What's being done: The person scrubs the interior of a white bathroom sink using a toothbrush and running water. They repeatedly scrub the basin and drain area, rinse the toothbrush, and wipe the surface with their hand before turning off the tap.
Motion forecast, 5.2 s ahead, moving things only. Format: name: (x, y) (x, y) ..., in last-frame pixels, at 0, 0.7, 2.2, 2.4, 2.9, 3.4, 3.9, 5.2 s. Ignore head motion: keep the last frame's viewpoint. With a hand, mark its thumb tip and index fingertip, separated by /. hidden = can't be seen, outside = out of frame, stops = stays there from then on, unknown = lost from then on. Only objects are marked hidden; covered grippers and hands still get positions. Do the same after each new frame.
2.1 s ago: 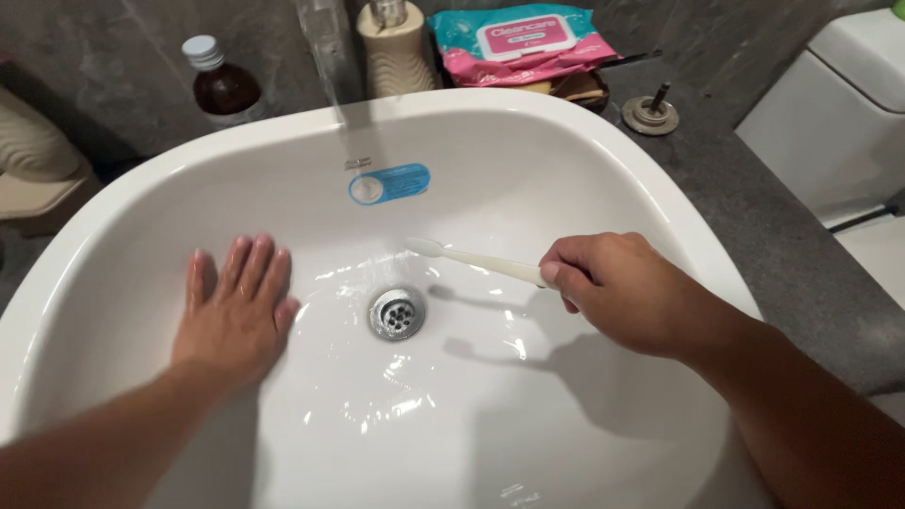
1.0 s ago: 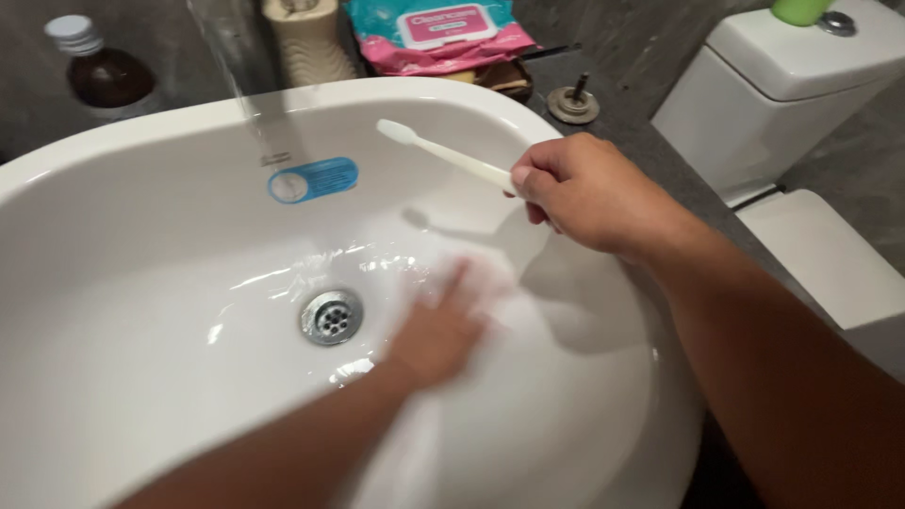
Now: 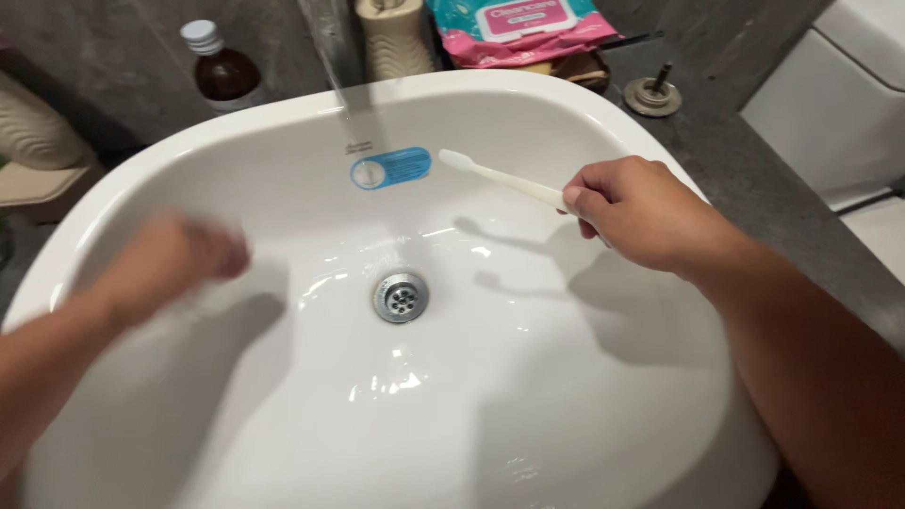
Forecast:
white toothbrush: (525, 187) (551, 204) (544, 197) (466, 273) (429, 356) (429, 356) (429, 356) (335, 405)
left hand: (220, 242)/(235, 249) (582, 432)/(578, 382) (361, 194)/(370, 207) (328, 139)/(356, 157) (294, 21)/(341, 29) (404, 169)/(423, 148) (406, 218)/(483, 231) (291, 425)/(303, 413)
right hand: (570, 194)/(577, 218) (584, 202)/(580, 220) (567, 209)/(561, 209) (501, 265)/(491, 256) (378, 175)/(361, 191) (359, 146)/(330, 145) (330, 146)/(323, 172) (394, 249)/(367, 212)

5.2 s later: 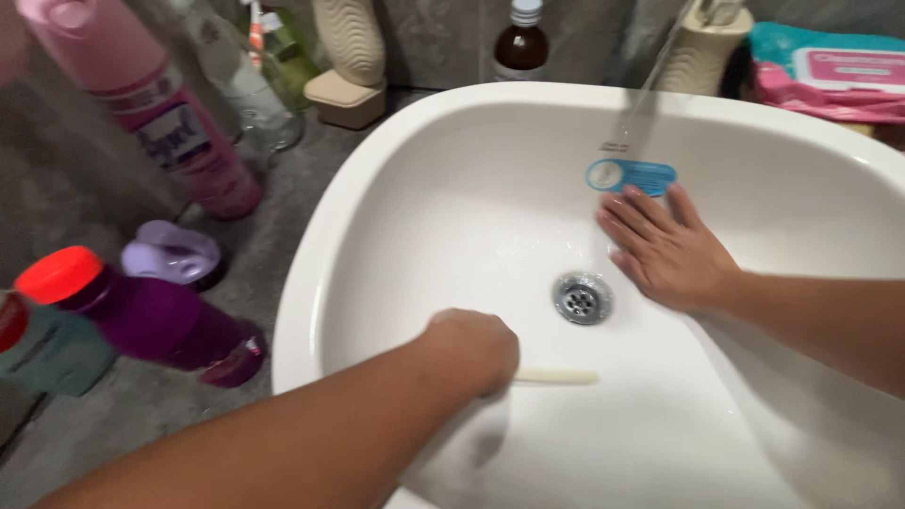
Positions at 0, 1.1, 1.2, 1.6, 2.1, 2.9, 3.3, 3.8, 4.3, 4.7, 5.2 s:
white toothbrush: (526, 375) (515, 261) (509, 251) (498, 201) (510, 206) (544, 226) (567, 221) (529, 220) (524, 225) (483, 210) (491, 202)
left hand: (487, 372)/(492, 366) (457, 274)/(467, 277) (458, 266)/(467, 266) (456, 243)/(463, 238) (459, 251)/(470, 246) (487, 263)/(499, 260) (519, 253)/(530, 248) (483, 265)/(490, 258) (480, 260)/(489, 256) (453, 247)/(459, 244) (449, 251)/(458, 247)
right hand: (618, 263)/(607, 218) (603, 338)/(578, 276) (560, 408)/(524, 345) (519, 250)/(516, 211) (672, 452)/(602, 410) (731, 336)/(703, 277) (553, 420)/(529, 390) (530, 416)/(490, 376) (582, 427)/(539, 367) (540, 261)/(518, 219) (588, 137)/(633, 93)

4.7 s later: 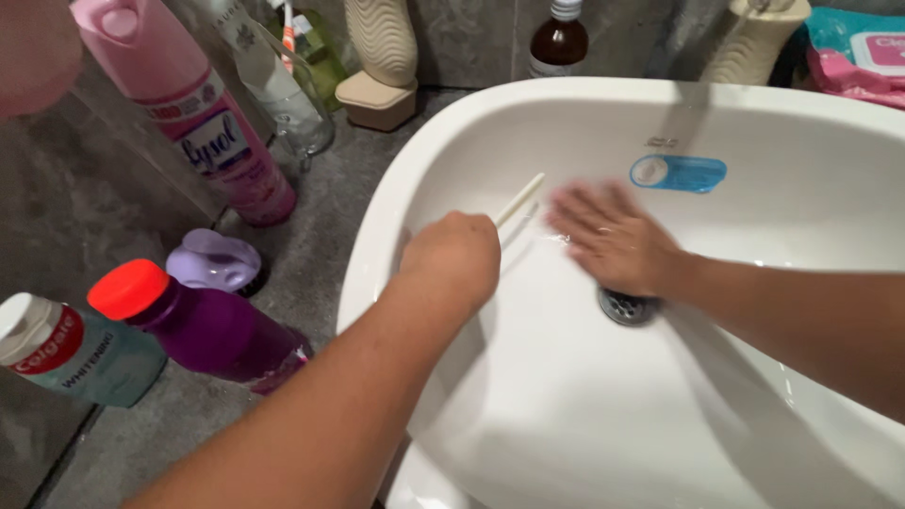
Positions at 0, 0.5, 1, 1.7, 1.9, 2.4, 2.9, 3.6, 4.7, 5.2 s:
white toothbrush: (505, 215) (516, 207) (462, 123) (497, 193) (503, 205) (520, 231) (541, 272) (522, 281) (567, 324) (580, 331)
left hand: (473, 253)/(477, 250) (470, 258)/(477, 254) (437, 198)/(443, 187) (463, 257)/(467, 249) (465, 266)/(471, 261) (479, 278)/(486, 274) (487, 297)/(496, 292) (525, 265)/(552, 239) (584, 330)/(592, 327) (582, 342)/(595, 332)
right hand: (555, 264)/(532, 222) (601, 138)/(645, 93) (429, 399)/(406, 361) (509, 332)/(488, 295) (630, 302)/(606, 257) (620, 322)/(598, 268) (619, 361)/(594, 315) (631, 346)/(603, 304) (680, 330)/(669, 316) (674, 334)/(665, 326)

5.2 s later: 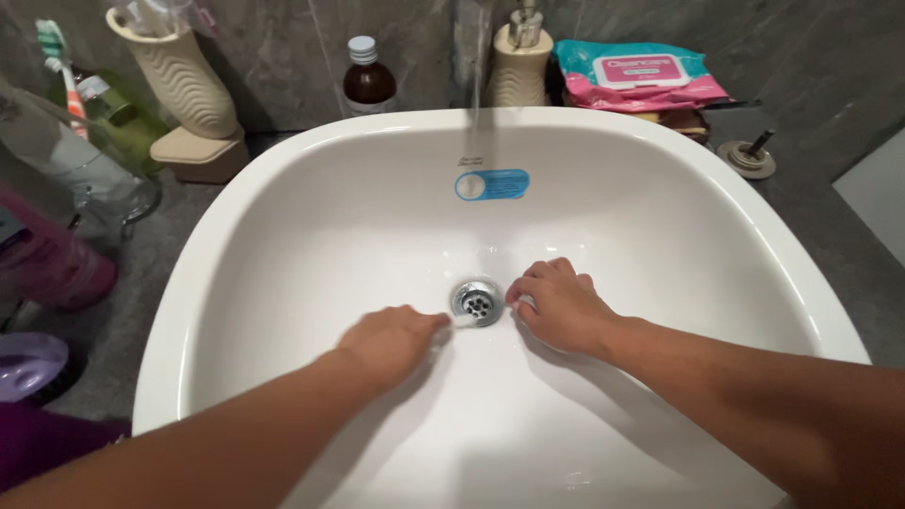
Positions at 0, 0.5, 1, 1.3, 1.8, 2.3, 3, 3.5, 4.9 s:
white toothbrush: (436, 329) (426, 333) (435, 356) (426, 339) (447, 334) (454, 344) (439, 335) (411, 290) (426, 330)
left hand: (437, 339)/(452, 326) (418, 341)/(438, 319) (413, 347)/(438, 327) (400, 333)/(449, 317) (434, 335)/(464, 319) (436, 340)/(475, 319) (425, 347)/(457, 318) (405, 313)/(424, 280) (421, 337)/(449, 323)
right hand: (517, 309)/(511, 304) (520, 314)/(515, 313) (535, 341)/(543, 339) (537, 383)/(543, 361) (550, 398)/(546, 293) stops

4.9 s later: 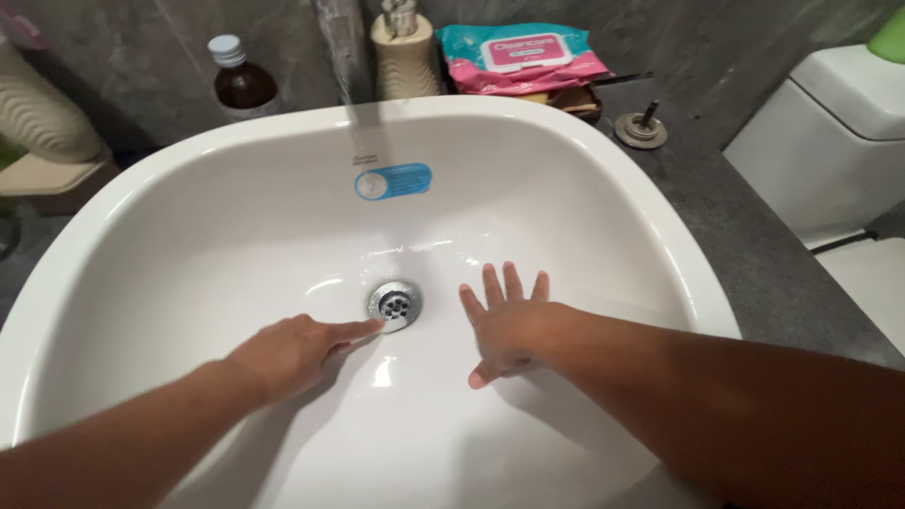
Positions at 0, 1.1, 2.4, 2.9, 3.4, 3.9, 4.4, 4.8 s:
white toothbrush: (344, 344) (372, 334) (365, 329) (363, 327) (367, 322) (417, 375) (298, 315) (269, 322)
left hand: (337, 352)/(369, 331) (355, 354)/(379, 318) (353, 334)/(374, 316) (354, 330)/(377, 314) (355, 331)/(377, 316) (381, 366)/(411, 340) (275, 342)/(294, 320) (247, 341)/(270, 319)
right hand: (472, 388)/(463, 287) (470, 392)/(460, 289) (472, 391)/(461, 289) (470, 390)/(461, 288) (470, 388)/(461, 287) (473, 386)/(461, 285) (352, 324)/(345, 279) (375, 249)/(337, 214)

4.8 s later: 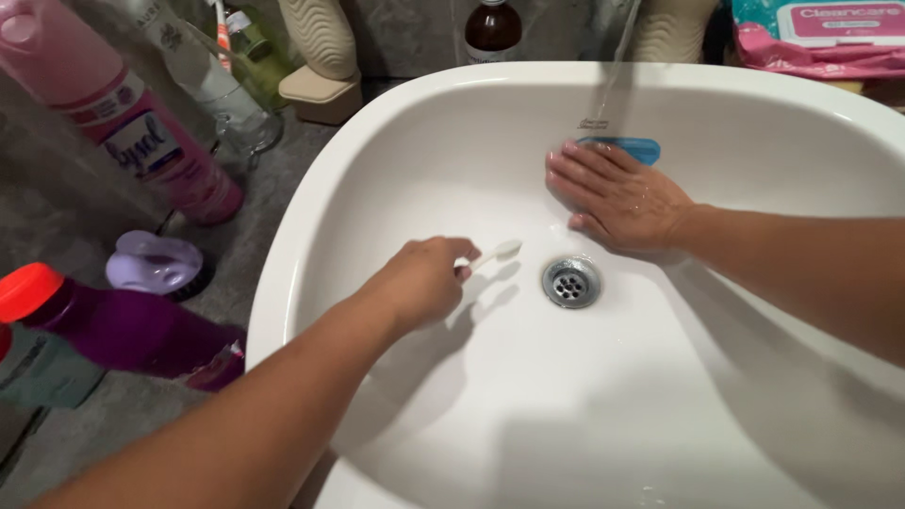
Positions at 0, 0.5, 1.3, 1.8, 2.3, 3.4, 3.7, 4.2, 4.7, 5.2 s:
white toothbrush: (471, 266) (482, 261) (579, 259) (638, 288) (575, 243) (408, 92) (645, 206) (680, 291) (635, 241) (527, 163)
left hand: (451, 276)/(470, 263) (471, 267)/(483, 263) (569, 271)/(568, 255) (635, 296)/(631, 288) (571, 252)/(573, 242) (404, 118)/(402, 103) (644, 221)/(637, 194) (671, 315)/(668, 282) (629, 258)/(628, 232) (536, 174)/(525, 170)
right hand: (572, 227)/(546, 182) (640, 46)/(624, 27) outside outside (704, 141)/(809, 94) outside outside outside outside (653, 102)/(671, 94)

